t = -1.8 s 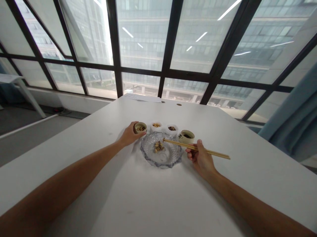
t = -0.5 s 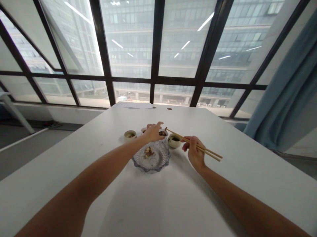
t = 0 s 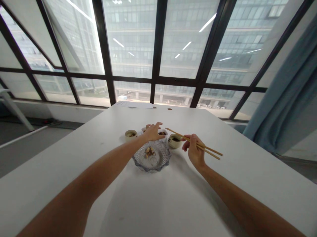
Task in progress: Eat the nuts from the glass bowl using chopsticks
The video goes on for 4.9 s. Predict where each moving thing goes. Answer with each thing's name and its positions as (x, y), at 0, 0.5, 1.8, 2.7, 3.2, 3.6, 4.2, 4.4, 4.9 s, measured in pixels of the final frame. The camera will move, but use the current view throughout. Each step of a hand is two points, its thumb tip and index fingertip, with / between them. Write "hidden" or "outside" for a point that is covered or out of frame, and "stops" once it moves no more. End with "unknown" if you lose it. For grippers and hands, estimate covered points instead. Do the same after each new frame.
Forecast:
pair of wooden chopsticks: (194, 143) (178, 153) (182, 152) (183, 152) (194, 144) (190, 142) (178, 151) (179, 153) (179, 149)
left hand: (164, 137)/(163, 125) (135, 131)/(133, 127) (138, 140)/(133, 129) (137, 137)/(131, 129) (162, 138)/(158, 126) (163, 138)/(162, 125) (134, 133)/(133, 129) (135, 136)/(130, 129) (136, 142)/(134, 130)
right hand: (193, 135)/(185, 137) (165, 147)/(166, 155) (180, 145)/(173, 149) (182, 145)/(174, 148) (190, 137)/(183, 139) (186, 135)/(179, 139) (165, 146)/(166, 155) (168, 145)/(167, 153) (180, 140)/(174, 147)

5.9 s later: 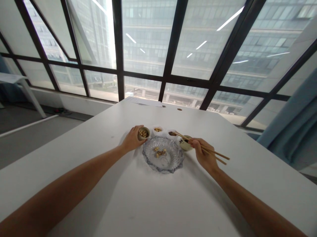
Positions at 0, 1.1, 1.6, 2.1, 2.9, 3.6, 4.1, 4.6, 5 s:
pair of wooden chopsticks: (202, 146) (200, 144) (200, 152) (178, 131) (191, 152) (196, 150) (215, 147) (234, 139) (223, 140)
left hand: (145, 138)/(144, 127) (146, 139)/(144, 127) (147, 139)/(145, 126) (148, 139)/(145, 127) (147, 139)/(145, 126) (147, 138)/(144, 126) (157, 131)/(152, 122) (191, 147)/(185, 137) (189, 148)/(185, 138)
right hand: (196, 139)/(191, 141) (199, 134)/(191, 142) (191, 144)/(183, 146) (175, 122)/(167, 130) (181, 145)/(178, 153) (194, 140)/(185, 147) (209, 136)/(197, 141) (223, 130)/(214, 138) (215, 132)/(210, 141)

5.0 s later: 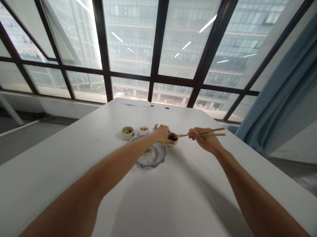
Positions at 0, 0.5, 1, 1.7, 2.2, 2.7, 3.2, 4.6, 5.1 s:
pair of wooden chopsticks: (199, 134) (186, 142) (180, 146) (188, 147) (180, 147) (177, 147) (177, 144) (185, 140) (174, 150)
left hand: (174, 144)/(170, 135) (147, 127)/(147, 122) (133, 133)/(128, 126) (134, 137)/(129, 127) (135, 137)/(130, 127) (134, 137)/(130, 127) (134, 138)/(130, 127) (157, 132)/(156, 124) (133, 132)/(128, 126)
right hand: (191, 128)/(190, 136) (176, 135)/(174, 145) (171, 139)/(170, 147) (180, 139)/(175, 142) (171, 141)/(169, 149) (168, 142)/(167, 150) (176, 136)/(171, 143) (179, 134)/(176, 139) (165, 143)/(163, 152)

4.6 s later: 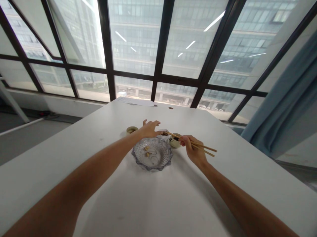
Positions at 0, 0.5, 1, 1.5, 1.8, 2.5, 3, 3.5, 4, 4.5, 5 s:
pair of wooden chopsticks: (191, 142) (180, 152) (185, 146) (180, 154) (184, 145) (186, 147) (176, 150) (182, 143) (164, 134) (174, 148) (184, 146)
left hand: (161, 132)/(160, 124) (136, 132)/(132, 125) (139, 137)/(133, 126) (138, 139)/(136, 127) (137, 139)/(137, 127) (137, 139)/(136, 127) (138, 139)/(136, 128) (138, 139)/(136, 128) (138, 139)/(136, 128) (138, 139)/(136, 127) (139, 137)/(134, 127)
right hand: (186, 136)/(181, 140) (171, 145)/(169, 154) (180, 138)/(175, 146) (168, 149)/(169, 160) (179, 137)/(174, 145) (178, 140)/(173, 145) (167, 145)/(166, 153) (180, 135)/(174, 141) (156, 130)/(154, 137) (163, 141)/(162, 150) (181, 137)/(178, 144)

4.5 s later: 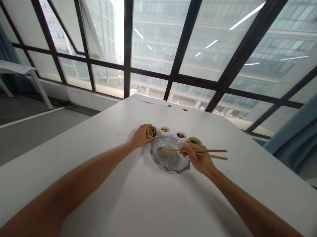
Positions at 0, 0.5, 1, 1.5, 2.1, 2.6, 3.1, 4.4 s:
pair of wooden chopsticks: (195, 152) (204, 152) (205, 153) (212, 155) (204, 154) (204, 153) (216, 156) (187, 134)
left hand: (153, 138)/(152, 126) (153, 136)/(149, 125) (152, 132)/(145, 124) (151, 136)/(147, 122) (153, 138)/(151, 124) stops
right hand: (184, 143)/(180, 153) (202, 141)/(197, 149) (206, 144)/(202, 151) (206, 144)/(195, 148) (195, 144)/(187, 152) (201, 144)/(192, 153) (203, 148)/(198, 160) (179, 127)/(173, 133)

